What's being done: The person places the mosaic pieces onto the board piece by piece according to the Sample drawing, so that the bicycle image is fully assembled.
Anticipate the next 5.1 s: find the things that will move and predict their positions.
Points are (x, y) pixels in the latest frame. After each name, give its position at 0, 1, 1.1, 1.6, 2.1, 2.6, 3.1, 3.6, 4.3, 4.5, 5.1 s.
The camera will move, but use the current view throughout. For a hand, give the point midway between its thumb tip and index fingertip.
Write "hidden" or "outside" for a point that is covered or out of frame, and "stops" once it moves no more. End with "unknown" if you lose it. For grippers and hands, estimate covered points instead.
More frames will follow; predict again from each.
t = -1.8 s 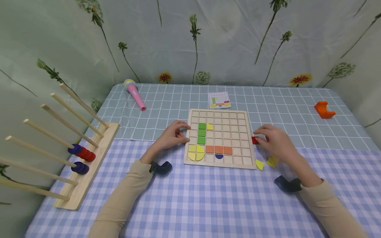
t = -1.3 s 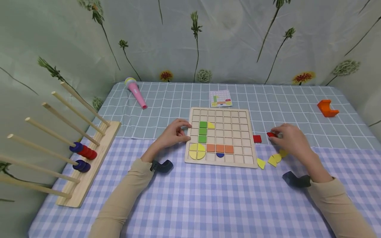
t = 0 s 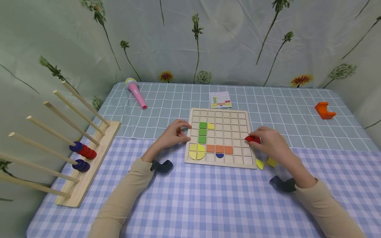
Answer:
red quarter-circle mosaic piece: (249, 139) (237, 142) stops
red square mosaic piece: (257, 140) (257, 140) (257, 140) (257, 140) (257, 140) (256, 140) (260, 139) (254, 141) (246, 143) stops
right hand: (250, 141) (237, 143) (238, 143) (250, 140) (260, 140) (256, 140) (259, 139) (253, 141) (245, 144) (244, 144) (248, 143)

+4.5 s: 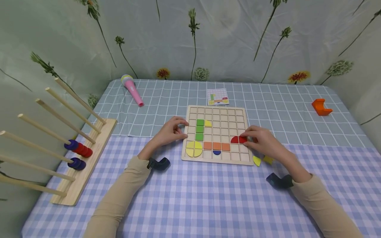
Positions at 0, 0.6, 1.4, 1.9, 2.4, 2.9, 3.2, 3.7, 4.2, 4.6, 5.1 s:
yellow quarter-circle mosaic piece: (257, 161) (257, 161) (257, 160) (257, 159) (248, 158) (238, 157) stops
right hand: (241, 141) (245, 141) (255, 161) (256, 161) (248, 161) (237, 159) (235, 159) (234, 157) (237, 154) (259, 148) (277, 150)

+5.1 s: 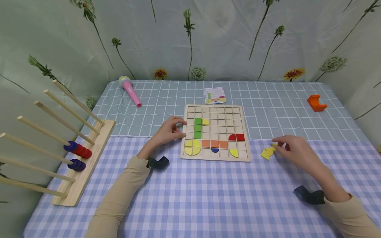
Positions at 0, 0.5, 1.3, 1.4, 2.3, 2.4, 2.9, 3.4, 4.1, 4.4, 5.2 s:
yellow quarter-circle mosaic piece: (276, 146) (276, 146) (270, 142) (270, 142) (257, 140) (257, 140) (256, 140) (243, 144) stops
right hand: (274, 146) (277, 147) (269, 144) (269, 144) (255, 142) (254, 142) (253, 141) (240, 145) (241, 145) (254, 145) (269, 157)

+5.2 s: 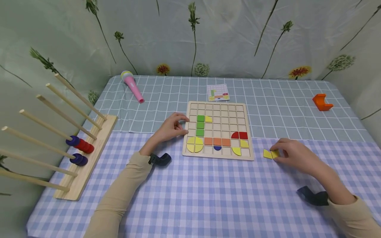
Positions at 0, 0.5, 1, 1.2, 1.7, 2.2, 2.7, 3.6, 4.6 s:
yellow quarter-circle mosaic piece: (274, 154) (275, 153) (261, 151) (252, 152) (246, 152) stops
yellow quarter-circle mosaic piece: (267, 154) (267, 154) (267, 154) (267, 154) (267, 154) (267, 154) (267, 154) (261, 155) (255, 150)
right hand: (272, 157) (272, 155) (257, 154) (249, 155) (243, 155) (242, 154) (261, 154) (259, 160) (252, 152)

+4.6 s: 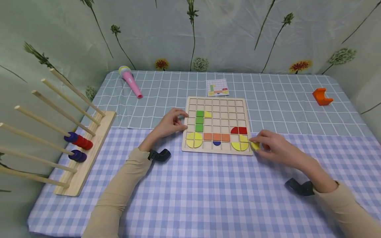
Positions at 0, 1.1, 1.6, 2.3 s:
yellow quarter-circle mosaic piece: (255, 145) hidden (236, 140) (234, 141)
right hand: (252, 148) (233, 138) (235, 143) (231, 143)

